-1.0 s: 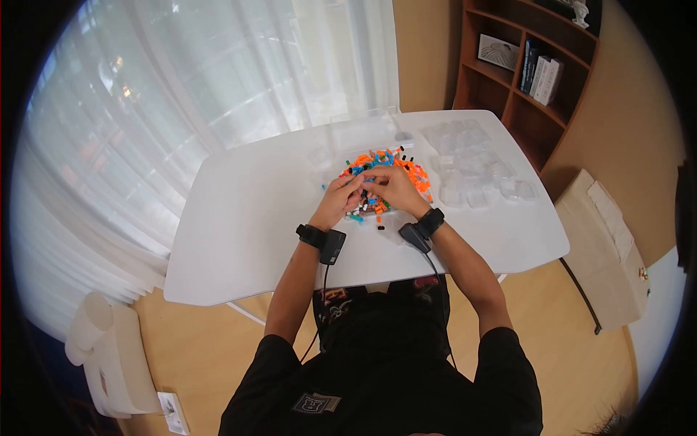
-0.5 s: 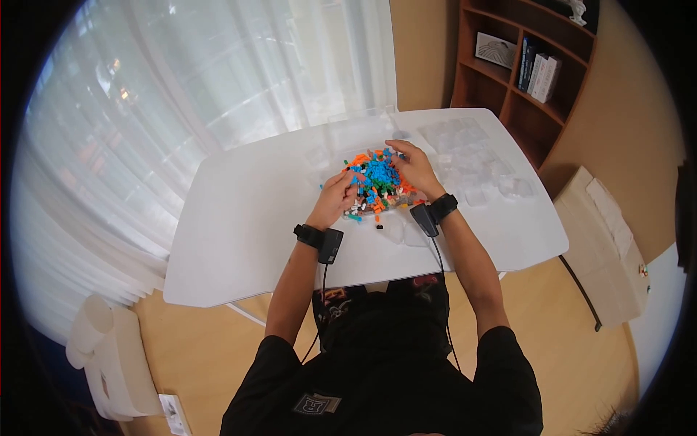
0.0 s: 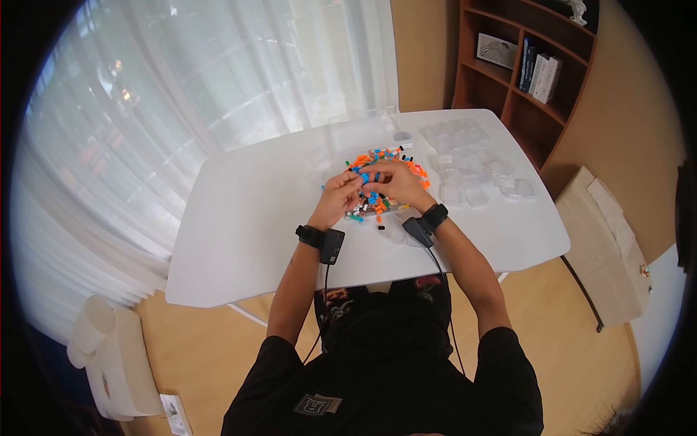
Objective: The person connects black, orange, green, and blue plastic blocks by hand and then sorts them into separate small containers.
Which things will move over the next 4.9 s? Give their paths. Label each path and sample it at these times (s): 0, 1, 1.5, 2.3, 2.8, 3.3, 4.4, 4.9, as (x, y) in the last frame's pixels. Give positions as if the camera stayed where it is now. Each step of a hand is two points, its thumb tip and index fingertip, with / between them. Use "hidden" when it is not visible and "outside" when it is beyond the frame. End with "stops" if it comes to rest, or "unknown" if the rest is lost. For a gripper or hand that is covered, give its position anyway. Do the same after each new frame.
blue plastic block piece: (366, 178) (363, 182) (364, 180) (365, 182) (363, 184) (366, 182) (384, 159) hidden
left hand: (359, 178)/(365, 183) (358, 182)/(362, 188) (358, 179)/(364, 188) (359, 180)/(366, 183) (359, 180)/(361, 191) (359, 178)/(361, 193) (357, 178)/(363, 189) (339, 168)/(345, 182)
right hand: (368, 185)/(364, 172) (364, 186)/(362, 179) (367, 186)/(364, 176) (366, 188)/(365, 175) (366, 186)/(364, 179) (364, 188)/(364, 178) (381, 165)/(382, 155) (399, 152)/(398, 153)

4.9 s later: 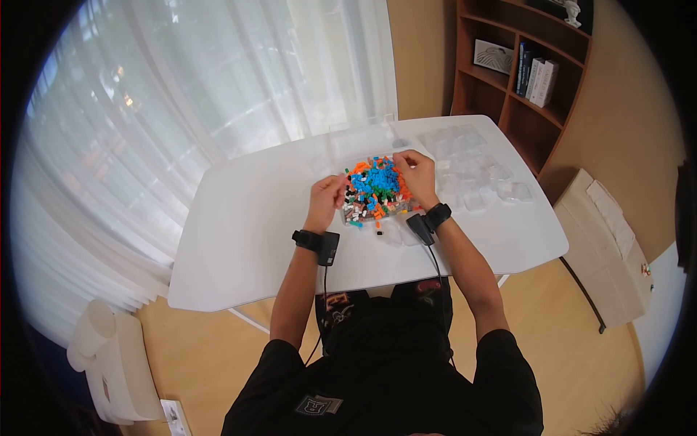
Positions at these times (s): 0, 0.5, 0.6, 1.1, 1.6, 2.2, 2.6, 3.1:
small blue plastic block: (323, 194) (323, 194) (323, 194) (323, 194) (331, 173) hidden hidden hidden
left hand: (338, 175)/(344, 188) (293, 174)/(297, 174) (303, 174)/(299, 170) (310, 184)/(311, 177) (326, 168)/(330, 163) (387, 160)/(391, 148) (358, 153)/(360, 144) (284, 193)/(287, 189)
right hand: (397, 158)/(396, 159) (403, 153)/(401, 159) (404, 152)/(402, 163) (401, 154)/(403, 169) (380, 168)/(380, 176) (381, 173)/(378, 174) (382, 167)/(375, 168) (383, 163)/(378, 169)

